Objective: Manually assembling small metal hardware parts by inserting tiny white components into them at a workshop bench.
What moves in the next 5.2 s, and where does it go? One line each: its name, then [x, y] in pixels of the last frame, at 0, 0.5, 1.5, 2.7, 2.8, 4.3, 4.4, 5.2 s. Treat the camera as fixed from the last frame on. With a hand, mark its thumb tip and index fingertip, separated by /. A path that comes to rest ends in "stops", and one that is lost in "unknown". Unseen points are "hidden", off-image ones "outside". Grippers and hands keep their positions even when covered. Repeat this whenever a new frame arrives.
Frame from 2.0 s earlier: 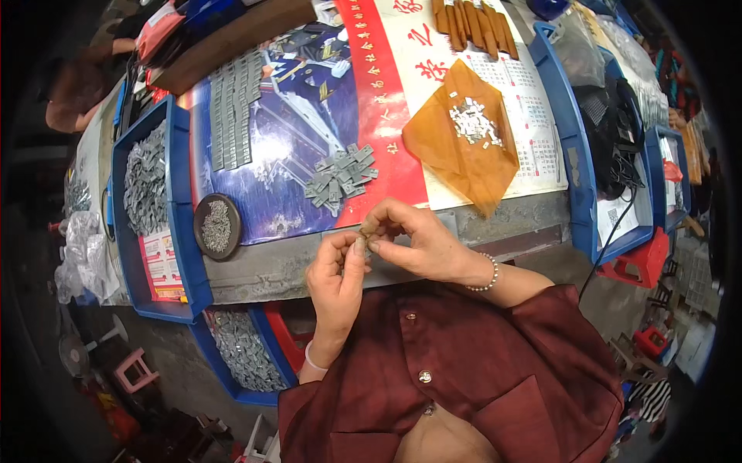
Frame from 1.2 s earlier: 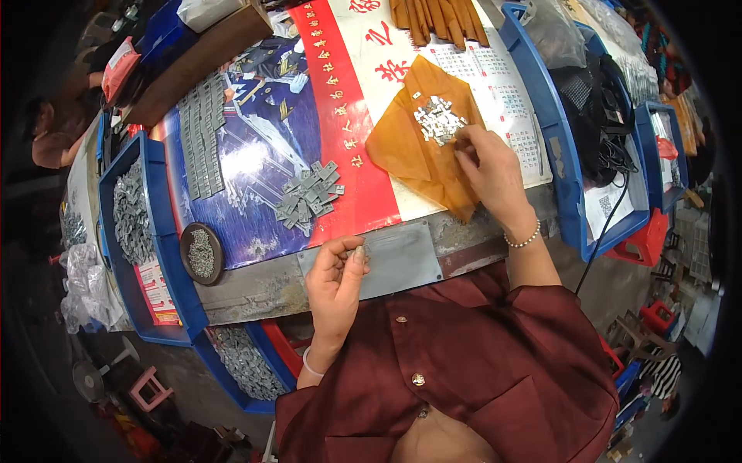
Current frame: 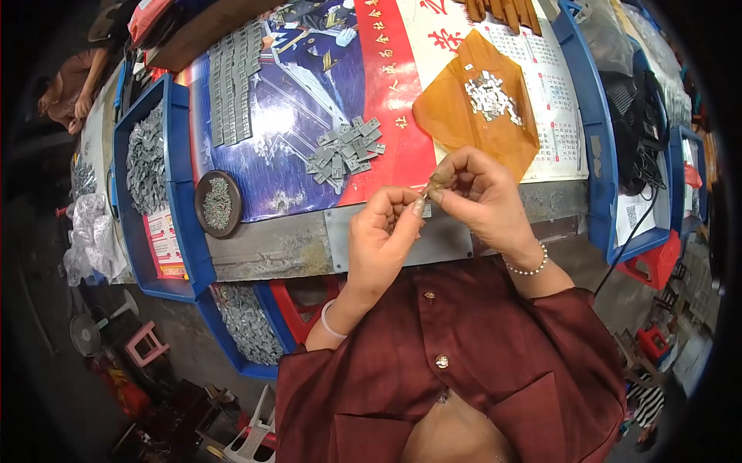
small grey metal plate: [422, 200] [406, 206] [427, 205] [411, 208] [411, 208] [406, 212] stops
tiny white insert: [425, 196] [406, 199] hidden hidden hidden hidden hidden hidden
left hand: [419, 205]/[419, 198] [401, 208]/[400, 201] [418, 211]/[418, 198] [400, 209]/[400, 191] [399, 209]/[397, 188] [402, 220]/[391, 190] [403, 222]/[393, 192] [408, 224]/[397, 193]
right hand: [436, 193]/[439, 177] [414, 203]/[414, 198] [439, 201]/[432, 191] [426, 198]/[431, 184] [424, 200]/[430, 185] [416, 203]/[409, 187] [418, 205]/[411, 189] [420, 210]/[417, 197]

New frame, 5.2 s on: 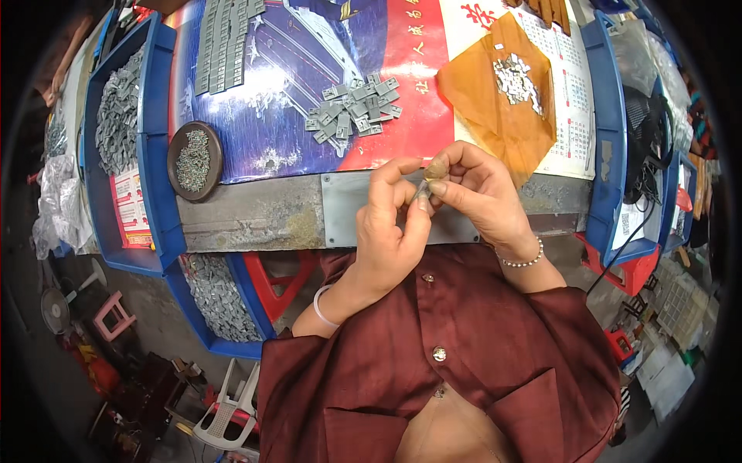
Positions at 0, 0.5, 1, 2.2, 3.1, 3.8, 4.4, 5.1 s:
small grey metal plate: [423, 189] [421, 185] [421, 183] [404, 204] [312, 33] [257, 18] stops
left hand: [418, 200]/[411, 163] [418, 195]/[406, 158] [421, 196]/[408, 157] [404, 211]/[394, 169] [308, 199]/[274, 174] [320, 204]/[293, 195] [313, 200]/[292, 187] [342, 170]/[338, 153]
right hand: [438, 185]/[435, 171] [434, 186]/[431, 168] [433, 177]/[430, 162] [421, 198]/[415, 175] [340, 41]/[329, 28] [277, 17]/[277, 8] [306, 27]/[307, 11] [404, 91]/[390, 80]

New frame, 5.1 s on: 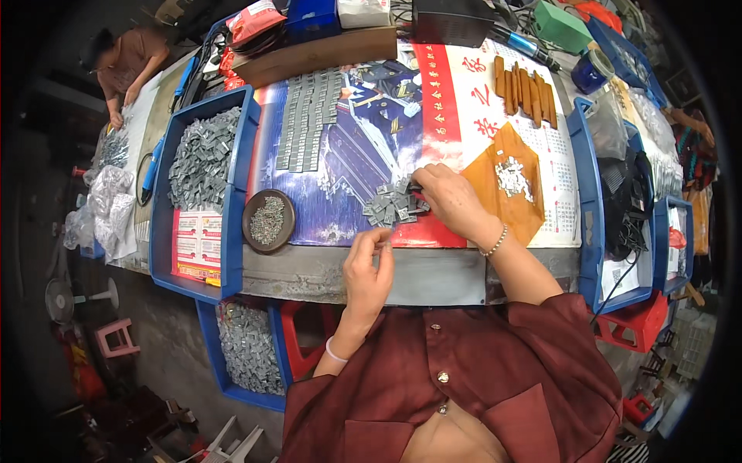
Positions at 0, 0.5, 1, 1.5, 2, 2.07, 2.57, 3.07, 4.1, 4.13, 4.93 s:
small grey metal plate: hidden [410, 206] [414, 215] [418, 226] [420, 239] [422, 238] [415, 237] [405, 247] [484, 222] [484, 222] [462, 231]
tiny white insert: [500, 152] [500, 152] [500, 152] [500, 152] [500, 152] [500, 152] [500, 152] [498, 141] [487, 217] [486, 218] [468, 228]
left hand: [386, 245]/[385, 232] [399, 222]/[397, 205] [377, 202]/[383, 201] [408, 227]/[417, 215] [409, 239]/[415, 235] [415, 239]/[423, 236] [410, 242]/[414, 238] [401, 246]/[406, 235] [484, 224]/[487, 223] [483, 224]/[485, 224] [460, 231]/[464, 231]
right hand: [432, 191]/[423, 182] [422, 204]/[423, 195] [425, 207]/[425, 195] [427, 232]/[423, 215] [426, 249]/[420, 224] [428, 246]/[419, 220] [504, 152]/[507, 140] [506, 148]/[504, 139] [494, 209]/[501, 201] [492, 211]/[499, 202] [478, 220]/[483, 210]

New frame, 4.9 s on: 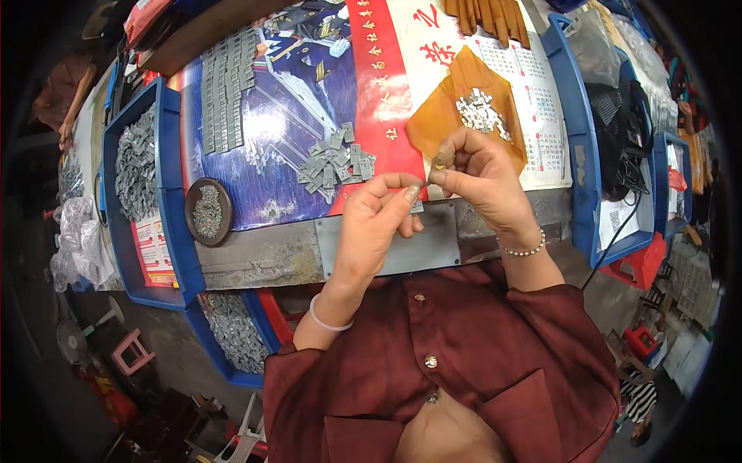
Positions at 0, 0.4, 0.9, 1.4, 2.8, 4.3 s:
small grey metal plate: [417, 188] [418, 188] [412, 193] [396, 193] [387, 204] [366, 208]
left hand: [414, 188]/[421, 186] [413, 193]/[417, 193] [407, 196]/[411, 192] [388, 202]/[380, 176] [393, 212]/[381, 181] [371, 217]/[356, 180]
right hand: [434, 173]/[441, 158] [431, 171]/[433, 163] [425, 183]/[427, 169] [409, 191]/[414, 180] [405, 199]/[402, 181] [397, 201]/[388, 179]

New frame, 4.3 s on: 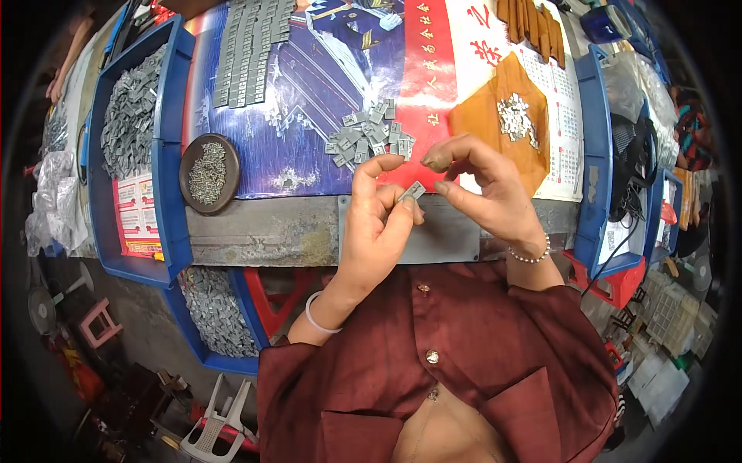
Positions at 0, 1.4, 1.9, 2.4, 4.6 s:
small grey metal plate: [412, 192] [284, 39] [216, 81] [216, 81] hidden
left hand: [409, 202]/[397, 161] outside/[586, 462] [641, 339]/[639, 340] [624, 342]/[623, 343] [402, 213]/[406, 196]
right hand: [442, 189]/[438, 166] [304, 34]/[302, 21] [400, 102]/[390, 69] [438, 140]/[432, 113] [508, 133]/[514, 125]

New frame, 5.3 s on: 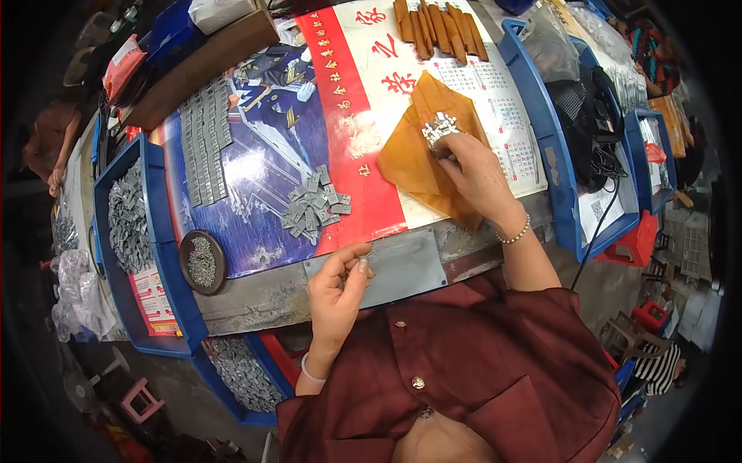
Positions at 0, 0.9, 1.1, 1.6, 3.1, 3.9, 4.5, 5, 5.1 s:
small grey metal plate: [363, 262] [413, 208] [432, 184] [437, 186] [420, 205] [414, 217] [401, 222] [392, 223] [391, 223]
tiny white insert: hidden [447, 145] [451, 145] [446, 177] [423, 200] [416, 212] hidden hidden hidden
left hand: [363, 263]/[366, 247] [411, 213]/[416, 203] [430, 185]/[434, 181] [435, 188]/[436, 187] [413, 208]/[419, 207] [406, 220]/[412, 216] [394, 228]/[390, 207] [393, 233]/[375, 204] [392, 233]/[374, 204]
right hand: [448, 160]/[446, 150] [452, 148]/[454, 138] [457, 151]/[457, 140] [457, 178]/[456, 162] [438, 205]/[435, 197] [425, 208]/[423, 192] [416, 211]/[421, 191] [405, 215]/[408, 200] [404, 216]/[407, 200]

